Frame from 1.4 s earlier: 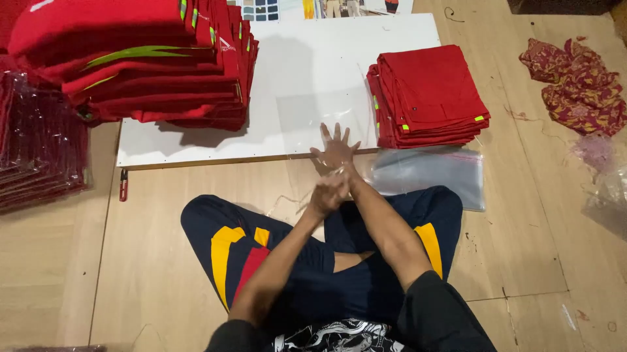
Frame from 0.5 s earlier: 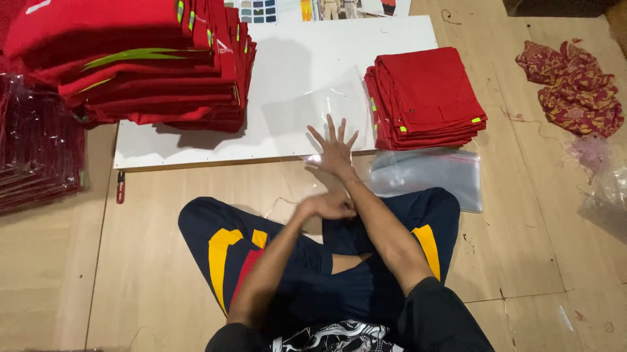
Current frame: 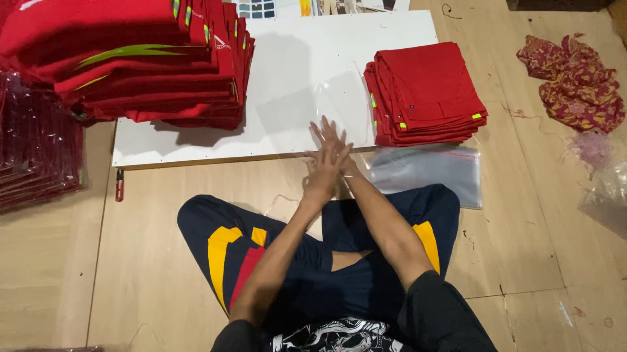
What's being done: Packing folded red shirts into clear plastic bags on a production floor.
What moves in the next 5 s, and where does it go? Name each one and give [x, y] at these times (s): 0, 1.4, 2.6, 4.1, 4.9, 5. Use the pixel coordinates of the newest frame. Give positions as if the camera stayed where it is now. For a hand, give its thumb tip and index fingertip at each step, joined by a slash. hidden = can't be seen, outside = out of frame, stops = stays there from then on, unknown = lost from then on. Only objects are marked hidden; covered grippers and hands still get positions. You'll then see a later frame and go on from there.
clear plastic bag: [318, 122] [302, 110] [311, 111] [311, 111] [311, 111] [305, 107]
folded red garment: [429, 84] [429, 84] [435, 94] [418, 114] [370, 129] [369, 132]
left hand: [337, 177]/[350, 140] [299, 161]/[313, 137] [413, 131]/[391, 128] [380, 124]/[369, 107] [345, 147]/[350, 139] [332, 162]/[333, 141]
right hand: [300, 154]/[310, 121] [345, 160]/[341, 155] [460, 119]/[479, 114] [442, 139]/[472, 109] [372, 133]/[381, 126] [371, 134]/[379, 126]

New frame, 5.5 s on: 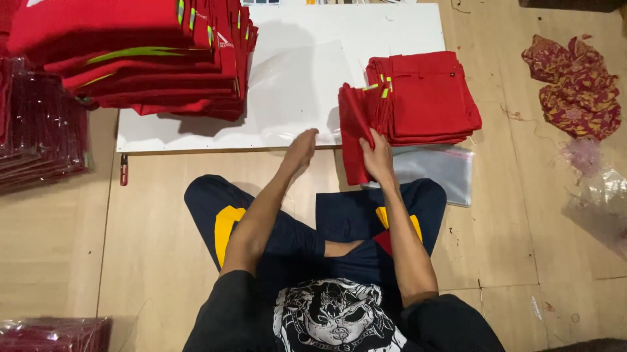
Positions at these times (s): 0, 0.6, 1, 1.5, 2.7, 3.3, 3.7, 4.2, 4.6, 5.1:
clear plastic bag: [296, 96] [300, 92] [305, 90] [307, 84] [304, 88] [310, 93] [315, 88] [313, 84] [304, 76] [297, 85]
folded red garment: [359, 132] [347, 130] [341, 142] [340, 148] [339, 139] [344, 134] [343, 149] [339, 143] stops
left hand: [321, 129]/[319, 138] [311, 129]/[316, 116] [314, 118]/[312, 108] [316, 108]/[316, 102] [333, 125]/[341, 115] [333, 121]/[339, 112] [327, 125]/[341, 111] [343, 137]/[337, 123] [294, 126]/[284, 130] [304, 120]/[305, 104]
right hand: [365, 138]/[365, 128] [358, 150]/[351, 136] [353, 165]/[345, 152] [351, 167]/[343, 154] [341, 153]/[337, 141] [344, 154]/[340, 137] [343, 156]/[340, 146] [342, 153]/[340, 150] stops

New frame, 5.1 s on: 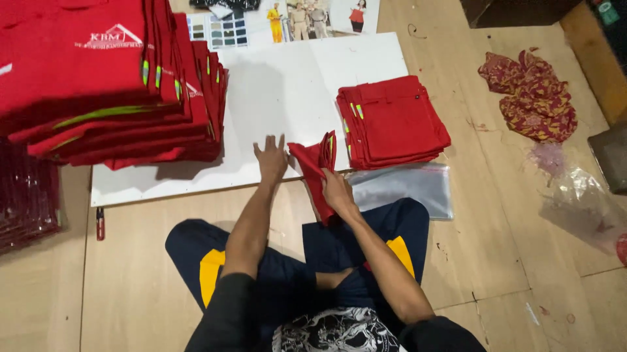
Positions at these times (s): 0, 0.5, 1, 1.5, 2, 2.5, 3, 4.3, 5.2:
clear plastic bag: [274, 117] [285, 117] [279, 118] [278, 126] [285, 123] [281, 126] [299, 128] [299, 123] [294, 142]
folded red garment: [316, 171] [319, 179] [308, 192] [313, 174] [317, 174] [321, 172] [322, 167] [317, 168] [313, 161]
left hand: [284, 152]/[284, 135] [299, 167]/[300, 162] [283, 142]/[285, 137] [283, 154]/[293, 150] [291, 149]/[296, 140] [303, 150]/[309, 143] [330, 181]/[337, 168] [297, 173]/[280, 172] [316, 168]/[283, 143]
right hand: [325, 179]/[320, 175] [328, 191]/[326, 181] [330, 215]/[318, 200] [328, 205]/[320, 187] [332, 201]/[325, 186] [334, 195]/[330, 177] [329, 188]/[327, 186] [328, 177]/[324, 177] [318, 179]/[316, 171]

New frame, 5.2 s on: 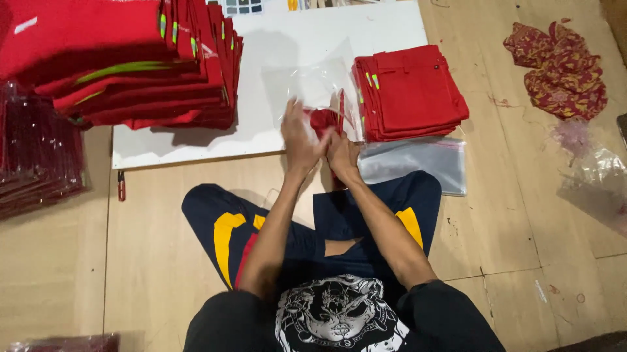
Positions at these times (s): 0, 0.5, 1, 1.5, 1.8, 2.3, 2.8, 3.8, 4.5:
clear plastic bag: [312, 100] [319, 101] [317, 104] [316, 111] [315, 115] [312, 120] [315, 119] stops
folded red garment: [328, 127] [328, 121] [329, 129] [325, 139] [328, 143] [325, 144] [326, 143] [314, 111] [315, 107]
left hand: [333, 128]/[301, 100] [329, 135]/[330, 122] [322, 140]/[309, 132] [297, 148]/[297, 147] [288, 151]/[290, 147] [283, 152]/[288, 154] [296, 156]/[290, 154] [287, 156]/[283, 152] [286, 161]/[284, 150]
right hand: [333, 144]/[331, 138] [333, 134]/[337, 128] [312, 144]/[342, 124] [351, 135]/[349, 116] [345, 137]/[353, 117] [326, 164]/[325, 145] [335, 165]/[342, 170] [320, 140]/[327, 140] [322, 135]/[324, 133]

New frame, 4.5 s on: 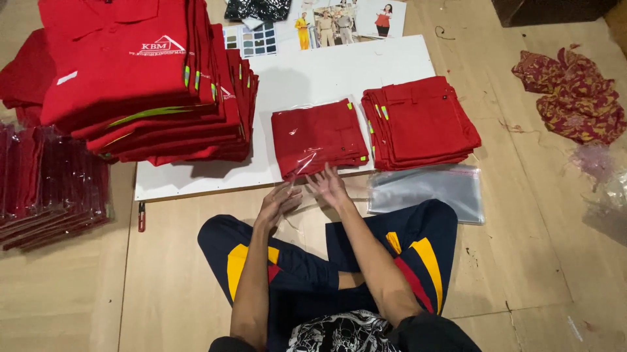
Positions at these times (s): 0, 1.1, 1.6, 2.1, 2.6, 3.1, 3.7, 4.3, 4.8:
clear plastic bag: [319, 147] [314, 142] [314, 155] [316, 104] [310, 148] [315, 144] stops
folded red garment: [318, 139] [311, 135] [312, 148] [315, 96] [308, 136] [313, 132] [311, 131] stops
left hand: [290, 191]/[289, 180] [305, 174]/[303, 164] [302, 168]/[294, 159] [314, 160]/[318, 144] [313, 214]/[317, 218] [284, 182]/[284, 169] [282, 186]/[281, 171] [279, 192]/[277, 190] [272, 192]/[274, 193]
right hand: [326, 165]/[327, 163] [331, 176]/[332, 179] [334, 175]/[336, 177] [295, 171]/[296, 156] [317, 185]/[316, 176] [349, 173]/[351, 155] [345, 179]/[351, 163] [320, 192]/[317, 187] [276, 202]/[273, 198]

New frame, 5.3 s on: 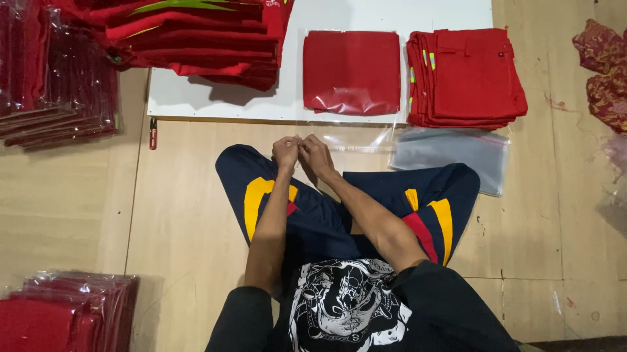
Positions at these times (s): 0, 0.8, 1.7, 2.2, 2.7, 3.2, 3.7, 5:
clear plastic bag: [351, 87] [348, 87] [345, 84] [347, 86] [350, 91] [344, 103] [346, 101] [349, 98]
folded red garment: [351, 72] [351, 72] [351, 72] [351, 72] [352, 77] [347, 88] [349, 88] [353, 88]
thin adhesive backing strip: hidden [361, 151] [386, 173] [403, 188] stops
left hand: [295, 137]/[298, 140] [289, 135]/[293, 139] [288, 134]/[291, 139] [287, 133]/[292, 138] [293, 124]/[296, 122] [276, 134]/[287, 126] [293, 139]/[297, 130] [290, 133]/[291, 132]
right hand: [301, 149]/[300, 147] [384, 154]/[387, 147] [435, 155]/[438, 166] [326, 191]/[318, 181] [399, 141]/[403, 133] [405, 151]/[397, 137] [398, 143]/[396, 134] [402, 141]/[402, 143]

